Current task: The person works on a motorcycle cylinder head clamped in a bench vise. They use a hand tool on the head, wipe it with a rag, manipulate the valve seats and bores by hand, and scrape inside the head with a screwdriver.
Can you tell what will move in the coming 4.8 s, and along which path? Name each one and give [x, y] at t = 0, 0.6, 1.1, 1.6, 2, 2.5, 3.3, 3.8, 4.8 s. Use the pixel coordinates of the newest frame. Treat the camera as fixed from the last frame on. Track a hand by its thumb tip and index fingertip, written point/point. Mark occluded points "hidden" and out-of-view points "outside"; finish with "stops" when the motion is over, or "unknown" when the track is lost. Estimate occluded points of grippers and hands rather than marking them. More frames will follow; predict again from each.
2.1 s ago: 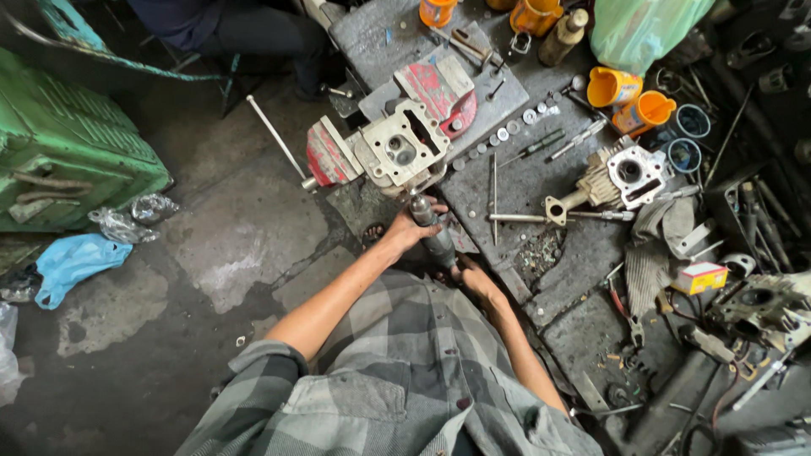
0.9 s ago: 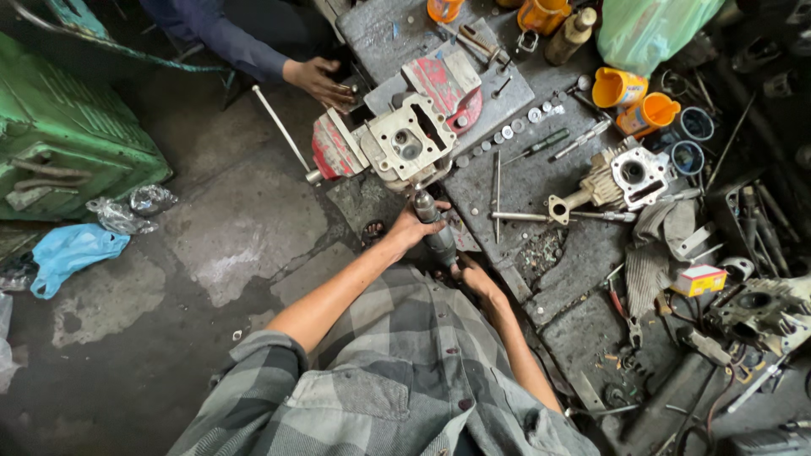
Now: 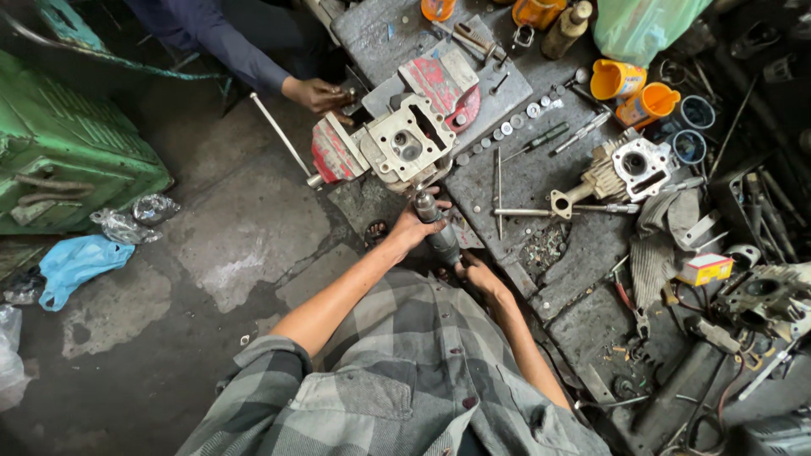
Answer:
right hand: [453, 266]/[453, 250] [454, 267]/[456, 250] [457, 270]/[454, 250] [456, 268]/[455, 250] [456, 267]/[459, 248] [456, 266]/[458, 248] [457, 249]/[447, 258] [453, 258]/[445, 254] [451, 267]/[449, 254]

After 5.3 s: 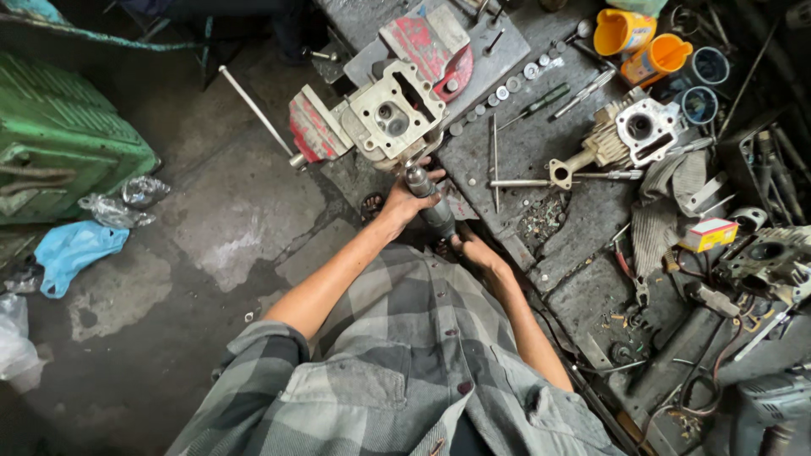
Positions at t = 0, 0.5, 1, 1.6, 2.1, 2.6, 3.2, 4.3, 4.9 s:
grey electric drill: [435, 210] [435, 210] [436, 211] [436, 211] [440, 228] [491, 249] [548, 233] [572, 238] [572, 238]
left hand: [441, 197]/[432, 159] [444, 198]/[434, 159] [443, 199]/[434, 161] [444, 201]/[435, 162] [439, 230]/[439, 188] [472, 246]/[487, 222] [447, 238]/[454, 227] [427, 168]/[428, 145] [432, 159]/[449, 150]
right hand: [450, 238]/[447, 224] [447, 236]/[451, 216] [449, 237]/[447, 218] [449, 240]/[450, 223] [437, 262]/[444, 244] [475, 301]/[488, 274] [524, 262]/[544, 260] [459, 144]/[465, 136] [464, 133]/[497, 124]

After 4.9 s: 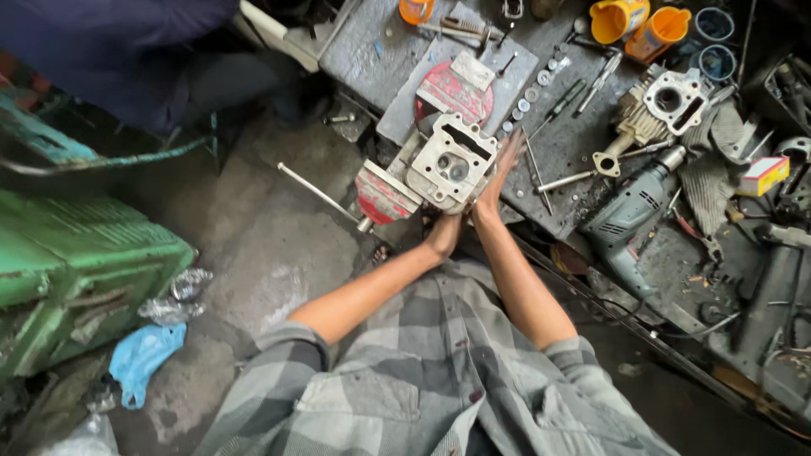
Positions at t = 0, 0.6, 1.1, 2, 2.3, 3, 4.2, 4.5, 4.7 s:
left hand: [465, 179]/[475, 165] [465, 200]/[470, 187] [457, 204]/[467, 191] [456, 200]/[468, 188] [452, 214]/[466, 200] [455, 211]/[470, 197] [419, 256]/[422, 251] [420, 279]/[428, 269] [416, 269]/[425, 261]
right hand: [491, 148]/[517, 129] [451, 185]/[466, 160] [468, 172]/[496, 148] [466, 174]/[499, 152] [477, 175]/[513, 152] [471, 174]/[491, 152] [451, 209]/[444, 213] [452, 204]/[440, 199] [463, 206]/[464, 205]

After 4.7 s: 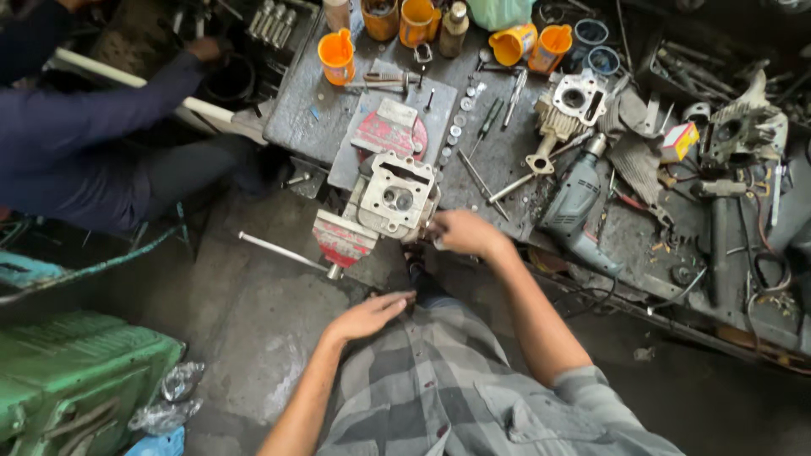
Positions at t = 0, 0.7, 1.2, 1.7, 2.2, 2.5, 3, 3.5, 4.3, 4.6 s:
grey striped rag: [635, 152] [635, 152] [635, 152] [635, 152] [635, 152] [635, 152] [632, 199] [628, 250] [503, 330] [567, 378]
thin steel engine valve: hidden hidden hidden hidden hidden hidden hidden [326, 246] [511, 307] [548, 350]
left hand: [404, 304]/[412, 294] [394, 294]/[406, 289] [393, 317]/[403, 311] [385, 249]/[390, 232] [362, 209]/[371, 191] [289, 156]/[294, 125] [281, 207]/[290, 191] [304, 241]/[304, 231] [489, 317]/[487, 302] [537, 365]/[528, 343]
right hand: [433, 233]/[434, 231] [433, 232]/[430, 231] [507, 199]/[514, 185] [440, 219]/[414, 212] [423, 216]/[400, 211] [551, 174]/[559, 158] unknown

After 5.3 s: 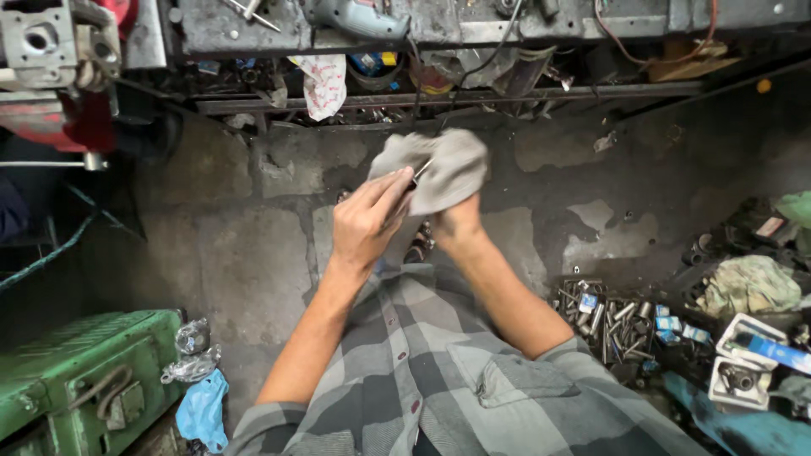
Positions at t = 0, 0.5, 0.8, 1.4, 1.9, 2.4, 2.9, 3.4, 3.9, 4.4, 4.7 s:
grey striped rag: [444, 171] [407, 166] [507, 127] [441, 101] [369, 159] [362, 140] [274, 137] [361, 148] [383, 189] [338, 137] [255, 85]
thin steel engine valve: [422, 171] [457, 154] [662, 18] outside hidden hidden hidden hidden hidden hidden hidden
left hand: [407, 195]/[404, 172] [404, 195]/[382, 154] [387, 250]/[388, 231] [371, 241]/[368, 227] [352, 199]/[343, 185] [346, 211]/[351, 197] [302, 171]/[291, 164] [312, 181]/[340, 175] [308, 80]/[311, 48] [343, 180]/[331, 150] [386, 169]/[401, 160]
right hand: [457, 151]/[442, 137] [425, 140]/[417, 115] [623, 28]/[600, 15] [532, 2]/outside [365, 173]/[365, 150] [381, 140]/[364, 132] [334, 169]/[326, 163] [387, 154]/[381, 148] [432, 175]/[409, 170] [367, 125]/[355, 131] [214, 66]/[175, 43]

